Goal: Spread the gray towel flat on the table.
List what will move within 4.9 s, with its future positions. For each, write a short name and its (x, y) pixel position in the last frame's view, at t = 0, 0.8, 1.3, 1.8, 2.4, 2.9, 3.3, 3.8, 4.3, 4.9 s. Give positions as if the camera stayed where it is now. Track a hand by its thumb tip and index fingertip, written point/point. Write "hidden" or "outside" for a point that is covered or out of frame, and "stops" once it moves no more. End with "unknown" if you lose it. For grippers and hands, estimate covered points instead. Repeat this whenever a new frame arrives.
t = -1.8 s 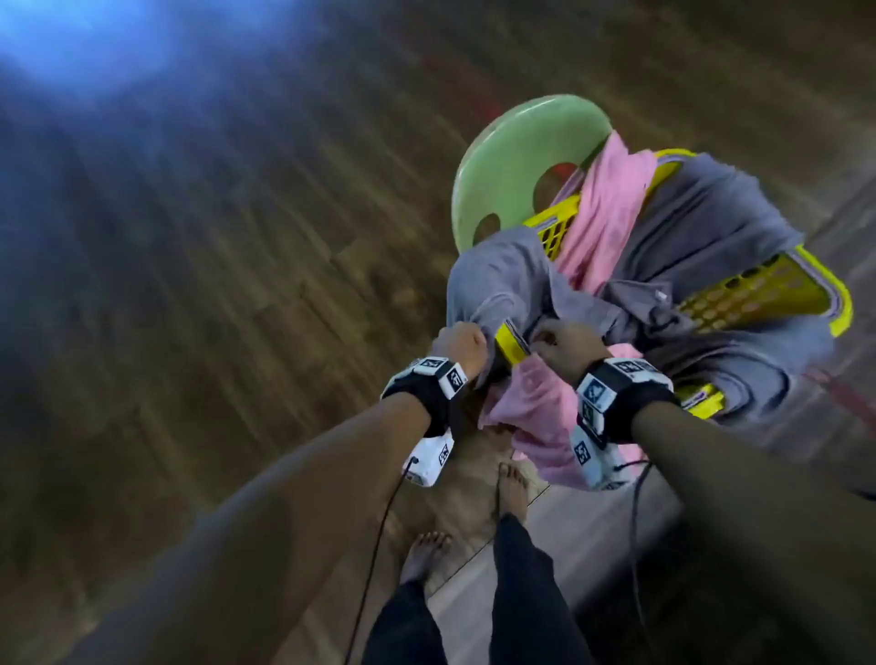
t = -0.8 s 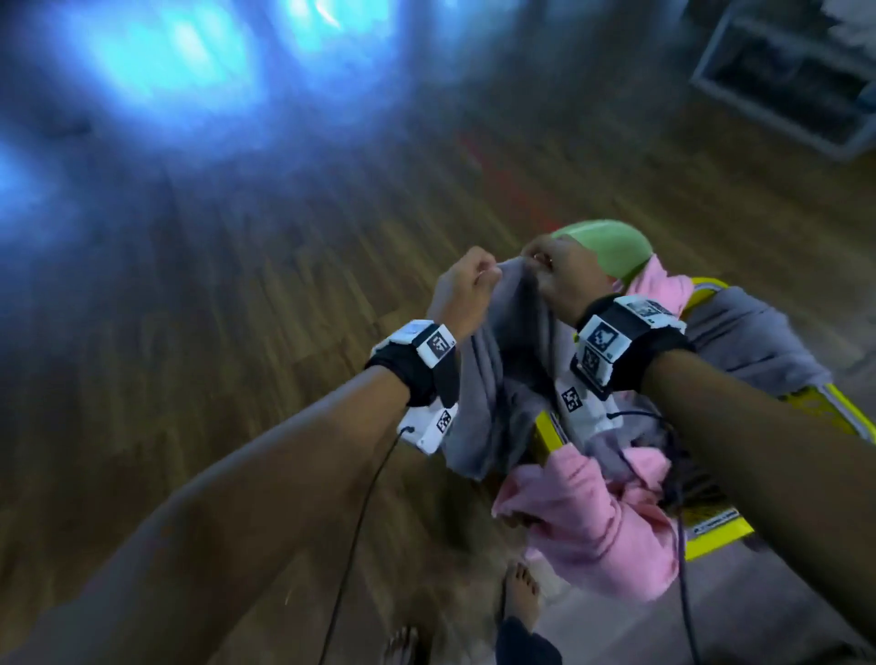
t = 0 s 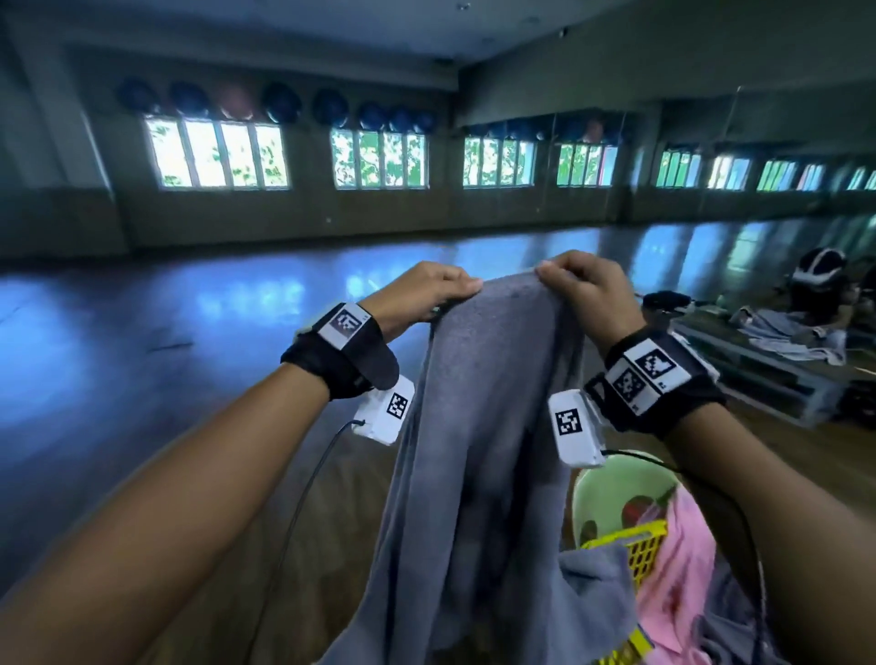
gray towel: (486, 480) (463, 481) (461, 487) (444, 487) (436, 508) (460, 508) (471, 508) (487, 513) (507, 500) (516, 525)
left hand: (482, 283)/(467, 299) (476, 312)/(468, 346) (464, 336)/(464, 362) (461, 334)/(439, 363) (480, 322)/(471, 351) (481, 342)/(450, 373) (496, 350)/(461, 375) (505, 325)/(467, 346) (496, 341)/(500, 339) (543, 370)/(542, 389)
right hand: (541, 267)/(542, 278) (497, 305)/(490, 323) (527, 310)/(519, 325) (511, 315)/(508, 323) (467, 354)/(460, 370) (525, 333)/(518, 348) (548, 334)/(543, 352) (509, 360)/(491, 366) (579, 369)/(577, 363) (587, 330)/(580, 359)

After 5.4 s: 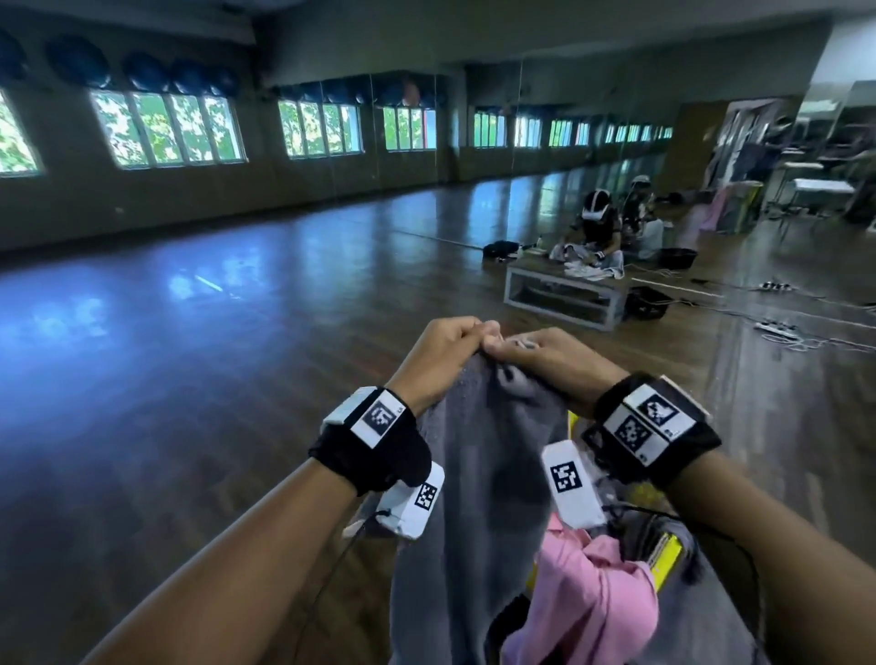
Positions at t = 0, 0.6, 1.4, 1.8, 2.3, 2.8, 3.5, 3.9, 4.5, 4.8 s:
gray towel: (479, 500) outside outside outside outside outside outside outside outside hidden
left hand: (492, 322)/(495, 351) outside outside outside outside outside outside outside unknown
right hand: (487, 340)/(500, 362) outside outside outside outside outside outside outside unknown

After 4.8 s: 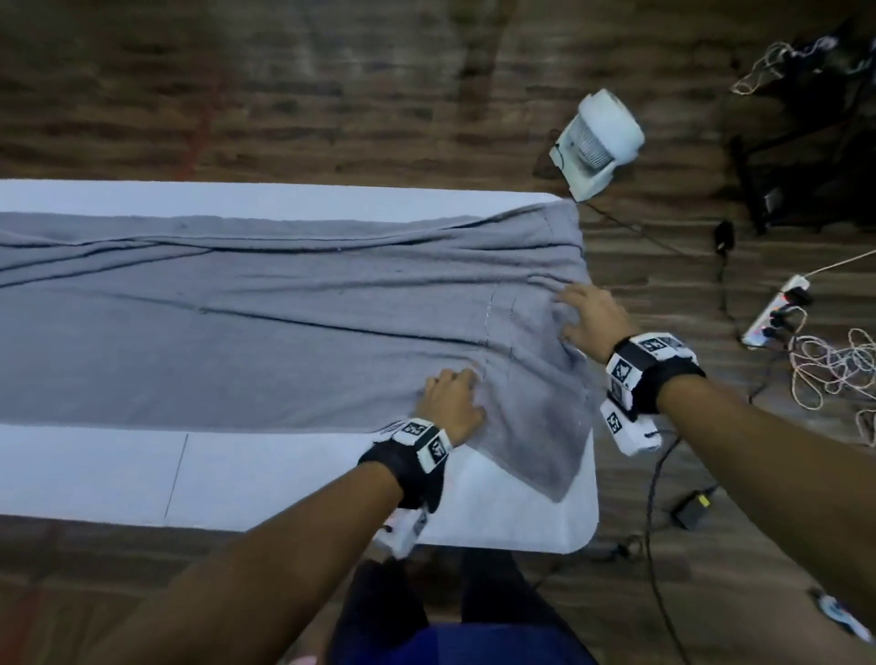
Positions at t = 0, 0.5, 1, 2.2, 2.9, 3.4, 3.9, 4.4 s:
gray towel: (301, 322) (277, 327) (277, 354) (280, 378) (240, 392) (206, 406) (188, 406) (136, 399)
left hand: (479, 414)/(474, 386) (349, 441)/(364, 427) (343, 529)/(347, 514) (257, 533)/(272, 513) (117, 528)/(144, 504) (34, 537)/(55, 513) outside/(23, 504) outside
right hand: (564, 330)/(553, 301) (521, 484)/(517, 460) (540, 551)/(523, 550) (294, 541)/(294, 520) (178, 539)/(182, 531) (80, 533)/(83, 516) (62, 551)/(54, 550) outside

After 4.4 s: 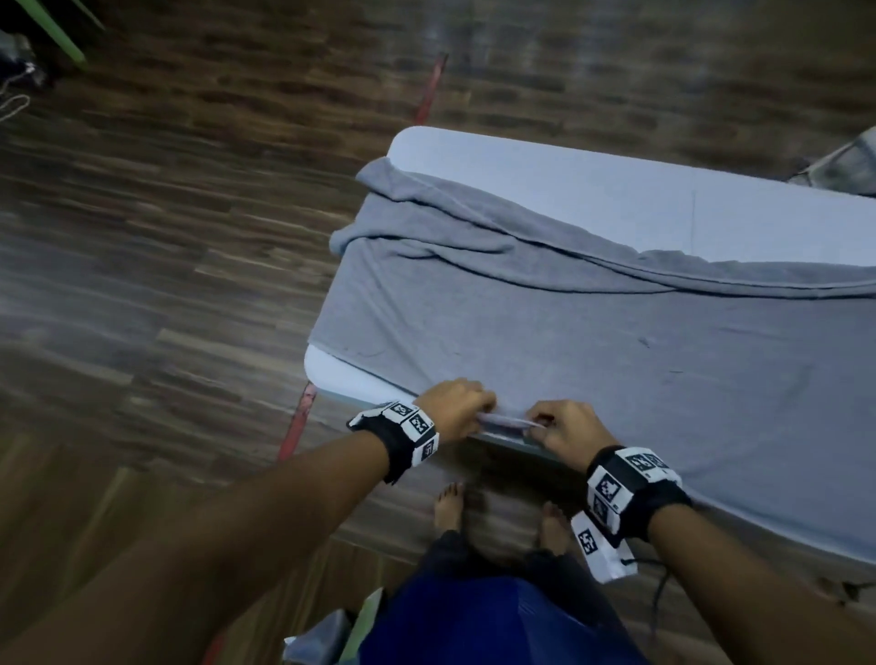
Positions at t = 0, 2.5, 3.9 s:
gray towel: (630, 357) (785, 384) hidden

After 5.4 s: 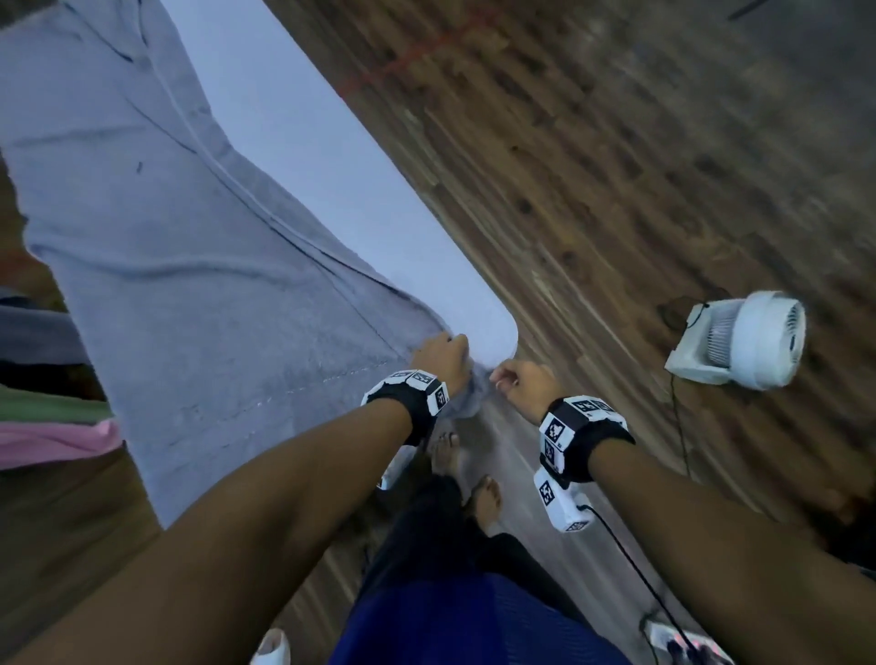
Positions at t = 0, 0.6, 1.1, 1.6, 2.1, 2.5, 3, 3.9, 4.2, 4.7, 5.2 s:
gray towel: (199, 247) (194, 288) (241, 290) (247, 296) (258, 266) (272, 254) (292, 255) (276, 227) (275, 230) (260, 204) (257, 192)
left hand: (464, 356)/(459, 354) (457, 347)/(458, 349) (467, 329)/(468, 336) (475, 323)/(478, 331) (487, 320)/(487, 316) (500, 304)/(502, 299) (524, 296)/(512, 294) (471, 229)/(465, 232) (476, 228)/(468, 233) (444, 191)/(443, 195) (416, 163)/(406, 169)
right hand: (506, 385)/(492, 388) (476, 325)/(434, 318) (475, 319)/(471, 320) (467, 302)/(461, 309) (468, 277)/(462, 285) (477, 241)/(471, 254) (472, 225)/(465, 237) (456, 204)/(450, 212) (439, 180)/(432, 188) (416, 163)/(411, 172) (411, 144)/(399, 153)

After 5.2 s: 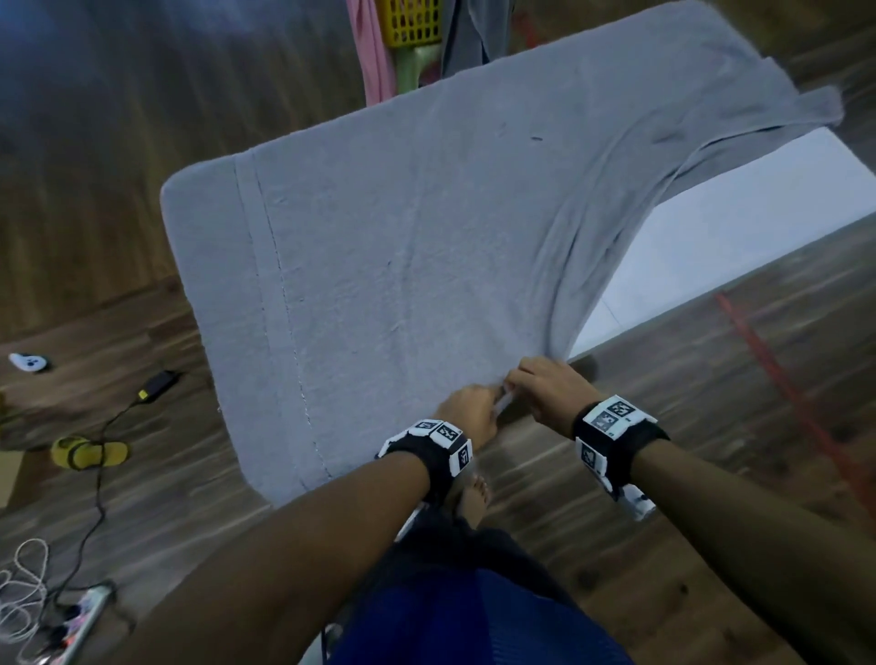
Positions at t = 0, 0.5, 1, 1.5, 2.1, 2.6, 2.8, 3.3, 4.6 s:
gray towel: (452, 233) (470, 228) (499, 233) (508, 234) (518, 226) (521, 223) (521, 226) (527, 226) (563, 214)
left hand: (497, 413)/(498, 401) (528, 406)/(521, 380) (545, 398)/(539, 379) (561, 391)/(554, 372) (594, 363)/(587, 353) (603, 373)/(595, 362) (607, 363)/(608, 354) (628, 339)/(624, 338) (713, 324)/(699, 311)
right hand: (530, 411)/(516, 394) (562, 396)/(538, 389) (610, 374)/(601, 371) (642, 351)/(631, 349) (645, 338)/(633, 336) (677, 332)/(665, 331) (680, 327)/(665, 328) (684, 313)/(672, 311) (757, 265)/(748, 265)

